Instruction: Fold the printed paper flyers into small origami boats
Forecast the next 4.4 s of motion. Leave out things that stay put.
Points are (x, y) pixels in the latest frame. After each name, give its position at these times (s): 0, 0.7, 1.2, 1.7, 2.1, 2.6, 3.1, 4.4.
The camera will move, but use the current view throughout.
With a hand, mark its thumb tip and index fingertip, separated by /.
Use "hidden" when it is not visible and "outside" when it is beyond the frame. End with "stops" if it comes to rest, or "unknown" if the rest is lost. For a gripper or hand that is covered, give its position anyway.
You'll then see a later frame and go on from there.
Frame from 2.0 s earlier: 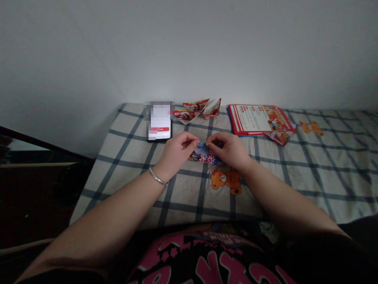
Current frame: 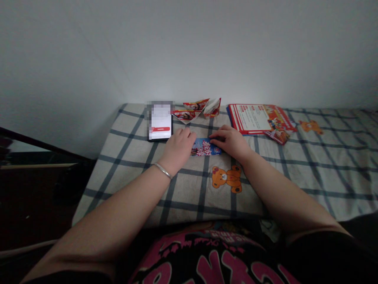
left hand: (189, 140)/(192, 141) (195, 146)/(194, 143) (197, 149)/(193, 142) (198, 154)/(193, 144) (195, 154)/(194, 141) (191, 152)/(195, 140) (191, 152)/(194, 140) (186, 155)/(194, 144)
right hand: (211, 141)/(209, 139) (211, 139)/(211, 140) (206, 150)/(207, 140) (203, 153)/(208, 140) (208, 155)/(207, 139) (216, 155)/(207, 140) (207, 155)/(209, 139) (204, 155)/(209, 140)

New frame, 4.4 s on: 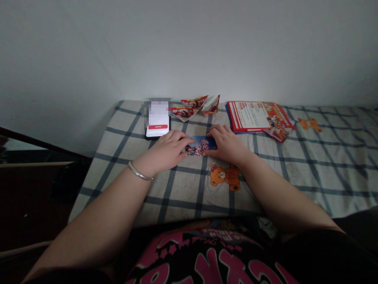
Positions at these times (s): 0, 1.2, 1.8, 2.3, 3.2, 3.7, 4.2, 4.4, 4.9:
blue and pink folded paper flyer: (201, 146) (198, 147) (201, 141) (202, 141) (201, 137) (201, 137) (202, 140) (202, 137) (202, 137)
left hand: (184, 153)/(192, 142) (186, 154)/(192, 141) (193, 142)/(194, 141) (199, 143)/(200, 142) (198, 142)/(199, 147) (198, 142)/(198, 148) (199, 142)/(200, 142) (200, 142)/(200, 144) (199, 145)/(200, 146)
right hand: (202, 153)/(207, 137) (203, 155)/(201, 149) (209, 145)/(205, 143) (209, 142)/(203, 142) (205, 149)/(208, 152) (206, 148)/(208, 151) (206, 143)/(207, 147) (207, 144)/(206, 147) (207, 146)/(207, 148)

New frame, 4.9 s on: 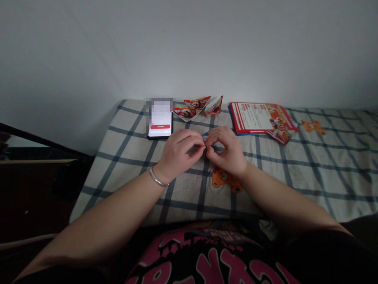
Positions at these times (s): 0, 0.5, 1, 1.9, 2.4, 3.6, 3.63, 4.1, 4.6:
left hand: (202, 145)/(203, 147) (200, 145)/(201, 148) (204, 144)/(202, 147) (190, 132)/(190, 134) (190, 132)/(190, 133) (199, 152)/(200, 133) (199, 153)/(200, 133) (194, 142)/(202, 127) (206, 153)/(214, 141)
right hand: (210, 147)/(210, 149) (208, 148)/(208, 149) (208, 146)/(208, 148) (219, 138)/(216, 139) (225, 134)/(222, 134) (213, 141)/(212, 128) (213, 141)/(212, 128) (216, 138)/(216, 122) (222, 131)/(220, 128)

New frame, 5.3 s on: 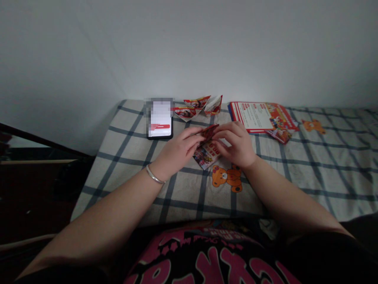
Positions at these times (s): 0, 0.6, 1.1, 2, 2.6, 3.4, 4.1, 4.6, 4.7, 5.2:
blue and pink folded paper flyer: (207, 147) (203, 137) (205, 141) (205, 139) (203, 140) (205, 138) stops
left hand: (196, 143)/(206, 139) (196, 144)/(201, 136) (195, 143)/(202, 136) (195, 144)/(201, 133) (198, 146)/(202, 130) (201, 152)/(205, 138) (202, 151)/(206, 144) (200, 153)/(203, 144) (199, 153)/(203, 147) (204, 158)/(207, 157)
right hand: (214, 142)/(214, 140) (209, 153)/(202, 149) (214, 157)/(205, 156) (212, 157)/(211, 160) (215, 149)/(218, 153) (212, 146)/(216, 146) stops

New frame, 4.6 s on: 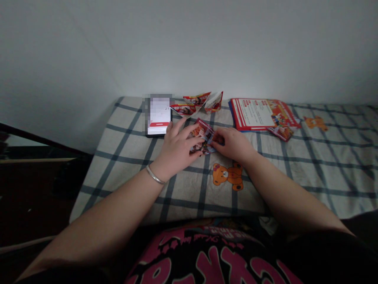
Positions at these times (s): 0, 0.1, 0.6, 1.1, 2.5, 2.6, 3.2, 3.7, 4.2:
left hand: (200, 151)/(203, 142) (199, 151)/(203, 145) (204, 156)/(208, 155) (203, 156)/(208, 155) (202, 148)/(205, 145) (198, 145)/(202, 143) (194, 138)/(204, 128) (201, 146)/(205, 145) (203, 148)/(206, 148)
right hand: (213, 144)/(215, 142) (213, 143)/(216, 143) (213, 143)/(216, 143) (214, 143)/(215, 144) (216, 143)/(209, 141) (217, 144)/(210, 142) (217, 143)/(206, 141) stops

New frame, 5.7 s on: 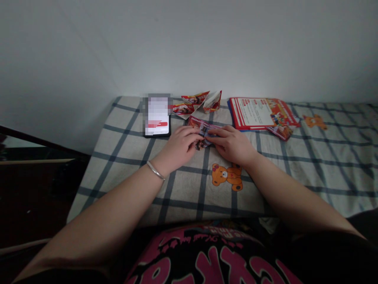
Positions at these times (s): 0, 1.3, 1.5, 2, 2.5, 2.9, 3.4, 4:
left hand: (194, 143)/(203, 140) (204, 145)/(206, 142) stops
right hand: (215, 143)/(205, 140) (214, 144)/(206, 140) (215, 144)/(207, 139) (213, 150)/(207, 149) (212, 151)/(207, 151) (223, 143)/(220, 144) (224, 143)/(224, 146) (213, 152)/(210, 152)

